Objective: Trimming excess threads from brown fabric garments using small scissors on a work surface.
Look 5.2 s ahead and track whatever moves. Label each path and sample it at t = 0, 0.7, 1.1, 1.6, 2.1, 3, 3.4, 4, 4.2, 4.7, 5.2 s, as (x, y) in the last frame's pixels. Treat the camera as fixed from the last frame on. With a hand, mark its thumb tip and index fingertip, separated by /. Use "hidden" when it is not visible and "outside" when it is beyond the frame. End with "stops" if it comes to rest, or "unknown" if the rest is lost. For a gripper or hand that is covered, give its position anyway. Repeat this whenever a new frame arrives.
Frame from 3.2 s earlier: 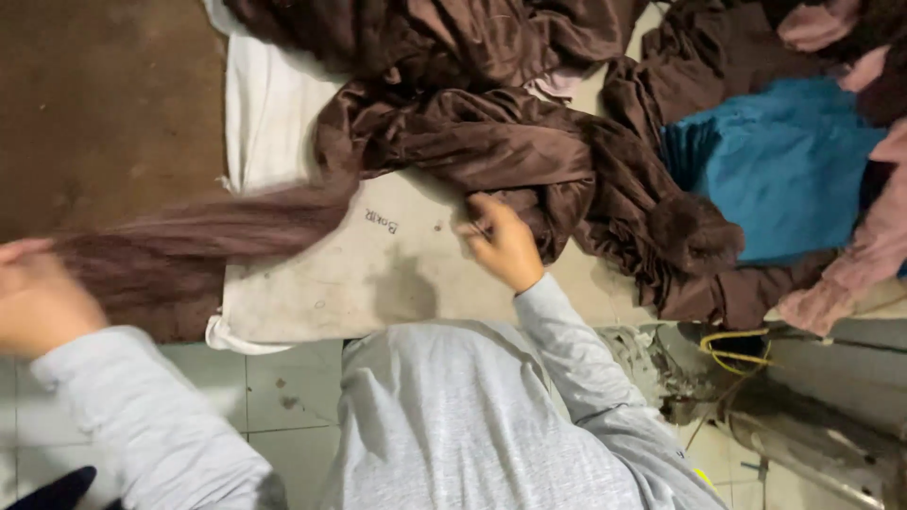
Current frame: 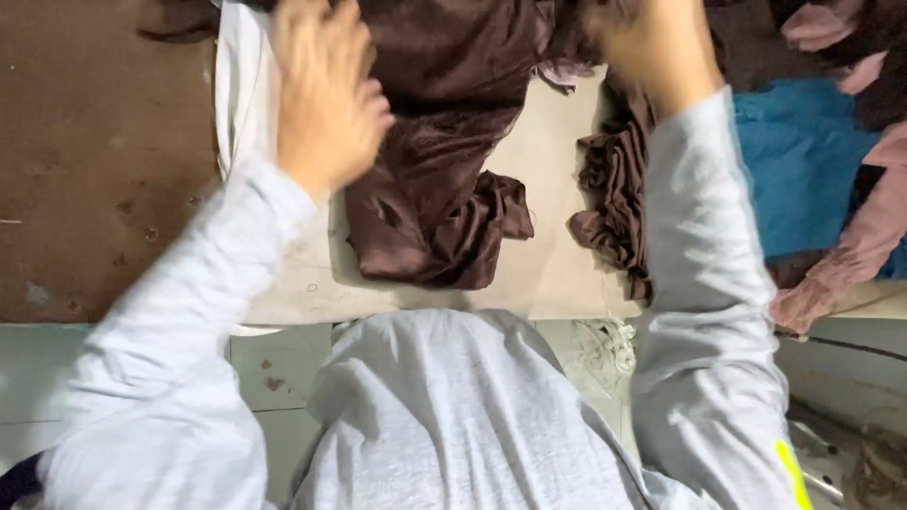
brown satin garment: (439, 120) (400, 156) (396, 156) (399, 134) (389, 122) (392, 121) (405, 128) (409, 125) (405, 124) (402, 121) (414, 128)
small thread scissors: hidden (548, 252) (485, 243) (510, 254) (422, 189) (482, 196) (523, 216) hidden hidden hidden hidden
left hand: (378, 92)/(343, 58) (253, 252)/(222, 248) (417, 243)/(404, 206) (348, 202)/(334, 189) (387, 229)/(375, 204) (396, 181)/(413, 189) (373, 179)/(387, 188) (367, 160)/(382, 167) (383, 167)/(391, 167) (401, 201)/(417, 173) (210, 189)/(206, 153)

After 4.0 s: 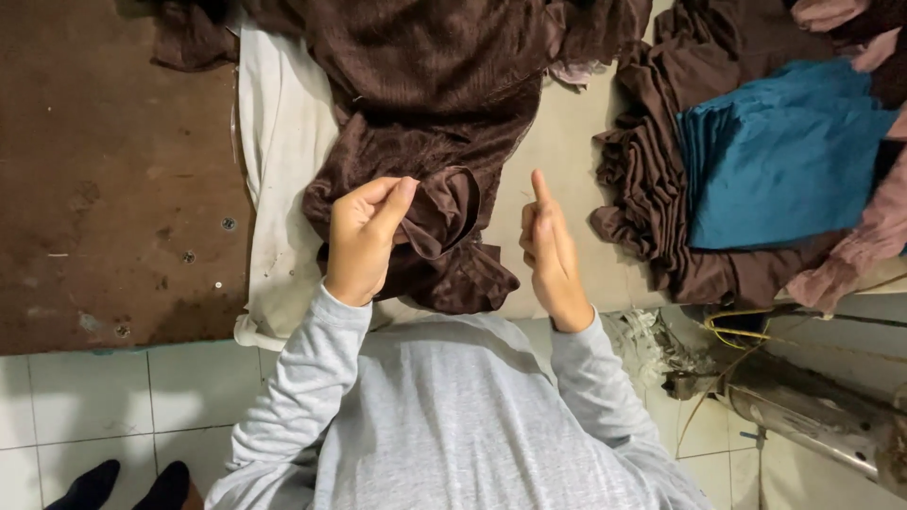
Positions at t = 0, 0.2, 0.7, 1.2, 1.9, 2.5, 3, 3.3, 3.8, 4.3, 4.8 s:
small thread scissors: hidden hidden hidden hidden (610, 205) (621, 189) (629, 178) (633, 172) (480, 216) (489, 224) (496, 228)
left hand: (397, 183)/(411, 187) (415, 190)/(422, 188) (430, 217)/(445, 190) (251, 222)/(245, 187) (200, 182)/(189, 177) (295, 191)/(301, 183) (303, 175)/(311, 175) (337, 161)/(350, 165) (386, 191)/(354, 205) (411, 202)/(367, 225) (413, 207)/(368, 227)
right hand: (538, 217)/(526, 184) (497, 230)/(506, 174) (511, 144)/(513, 160) (749, 92)/(727, 114) (618, 201)/(618, 212) (617, 169)/(619, 183) (602, 178)/(605, 179) (626, 162)/(618, 151) (450, 225)/(450, 210) (487, 229)/(492, 188) (482, 228)/(483, 210)

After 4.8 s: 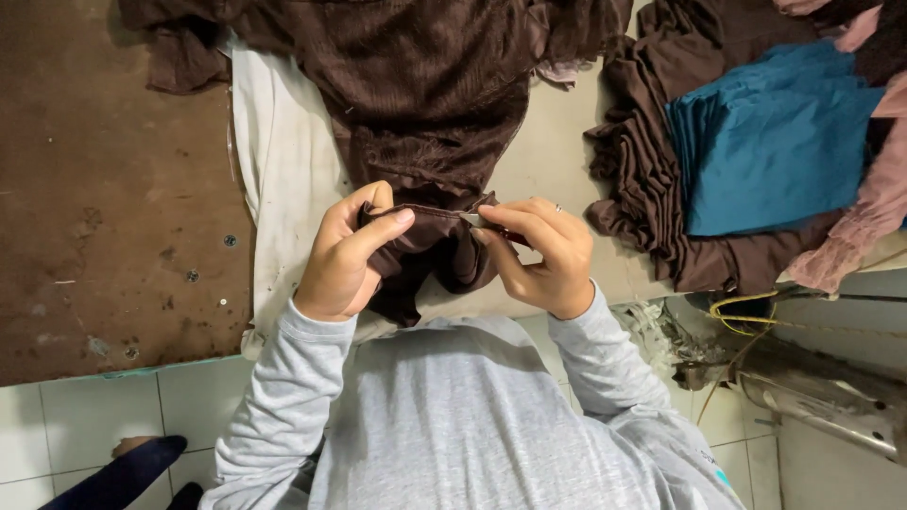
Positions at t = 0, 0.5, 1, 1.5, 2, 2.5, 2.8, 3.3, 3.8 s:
small thread scissors: (493, 225) (553, 197) (552, 194) (700, 159) (664, 170) (548, 172) (533, 159) (728, 140) (596, 198)
left hand: (411, 209)/(368, 232) (387, 225)/(359, 220) (392, 229)/(377, 223) (357, 222)/(364, 220) (344, 192)/(364, 202) (393, 199)/(394, 200) (368, 218)/(365, 195) (248, 242)/(253, 221) (372, 217)/(332, 174)
right hand: (479, 226)/(479, 208) (505, 205)/(512, 203) (514, 199)/(524, 195) (661, 155)/(667, 163) (628, 177)/(636, 176) (506, 188)/(510, 143) (483, 172)/(491, 169) (694, 131)/(696, 146) (565, 201)/(567, 203)

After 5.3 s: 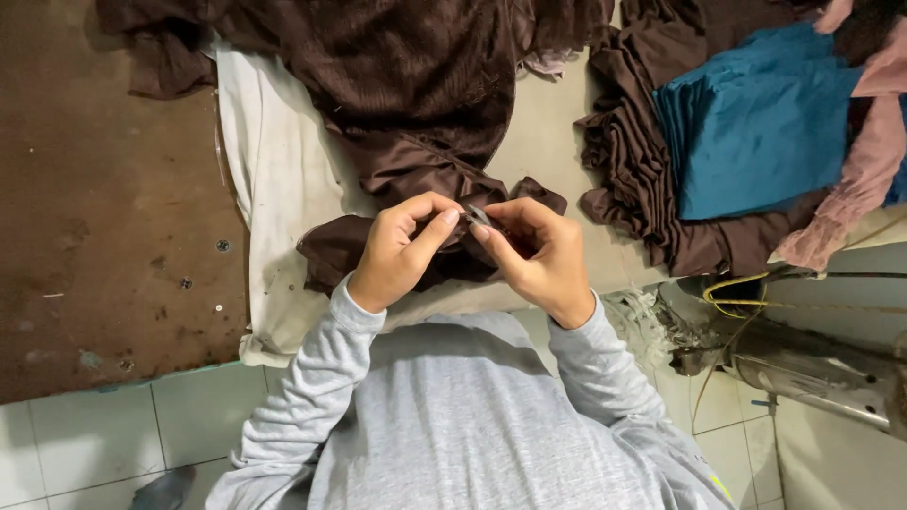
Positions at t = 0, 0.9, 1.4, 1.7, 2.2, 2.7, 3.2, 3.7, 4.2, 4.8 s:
small thread scissors: (485, 222) (604, 180) (608, 187) (804, 189) (676, 197) (566, 203) (470, 208) (462, 235) (455, 238) (610, 173)
left hand: (458, 209)/(473, 220) (283, 196)/(309, 198) (255, 205)/(277, 198) (195, 244)/(211, 219) (196, 248)/(207, 223) (231, 225)/(251, 218) (418, 246)/(423, 204) (436, 224)/(442, 212) (427, 238)/(434, 230) (342, 271)/(331, 255)
right hand: (476, 227)/(484, 211) (570, 177)/(576, 190) (591, 180)/(593, 189) (810, 146)/(780, 180) (722, 150)/(730, 183) (422, 205)/(421, 199) (456, 227)/(449, 229) (452, 249)/(453, 208) (447, 244)/(444, 219) (566, 171)/(575, 170)

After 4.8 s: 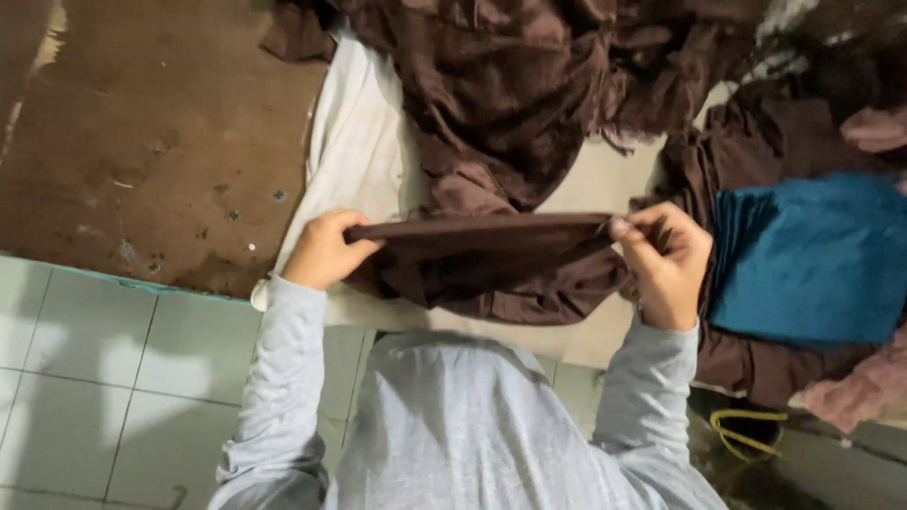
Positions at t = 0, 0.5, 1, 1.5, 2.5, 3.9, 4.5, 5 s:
brown satin garment: (489, 163) (524, 165) (537, 158) (541, 153) (521, 141) (578, 126) (520, 136) (522, 161)
small thread scissors: (658, 238) (542, 244) (698, 251) (578, 231) hidden hidden hidden (714, 224)
left hand: (379, 247)/(375, 230) (492, 247)/(501, 237) (451, 233)/(459, 218) (530, 225)/(540, 217) (388, 207)/(395, 198) (479, 253)/(472, 233) (447, 214)/(456, 215) (464, 245)/(477, 226)
right hand: (616, 223)/(625, 225) (521, 259)/(518, 223) (685, 214)/(683, 215) (544, 240)/(554, 186) (725, 170)/(740, 161) outside (673, 205)/(718, 173) (645, 229)/(660, 231)

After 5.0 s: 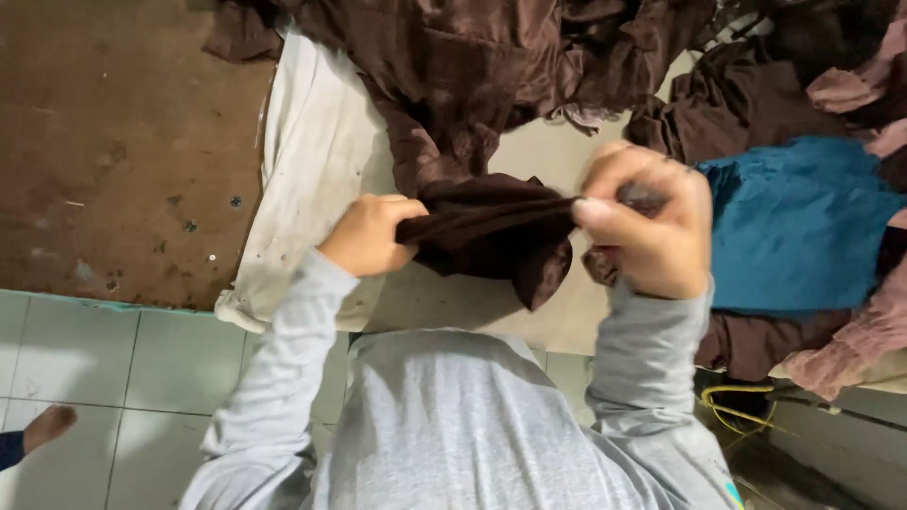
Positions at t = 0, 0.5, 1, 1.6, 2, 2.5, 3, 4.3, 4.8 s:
small thread scissors: (638, 200) (867, 200) (753, 219) (721, 212) (700, 241) (695, 239) (582, 218) (801, 223) (790, 182)
left hand: (415, 240)/(426, 220) (358, 208)/(381, 170) (358, 226)/(360, 215) (411, 216)/(409, 218) (424, 209)/(407, 214) (436, 187)/(394, 197) (436, 193)/(400, 204) (412, 241)/(417, 224) (359, 234)/(361, 239)
right hand: (568, 211)/(587, 211) (831, 157)/(838, 197) (720, 181)/(722, 204) (693, 184)/(698, 203) (695, 193)/(695, 205) (672, 206)/(676, 212) (578, 216)/(588, 182) (860, 144)/(840, 185) (773, 138)/(767, 174)

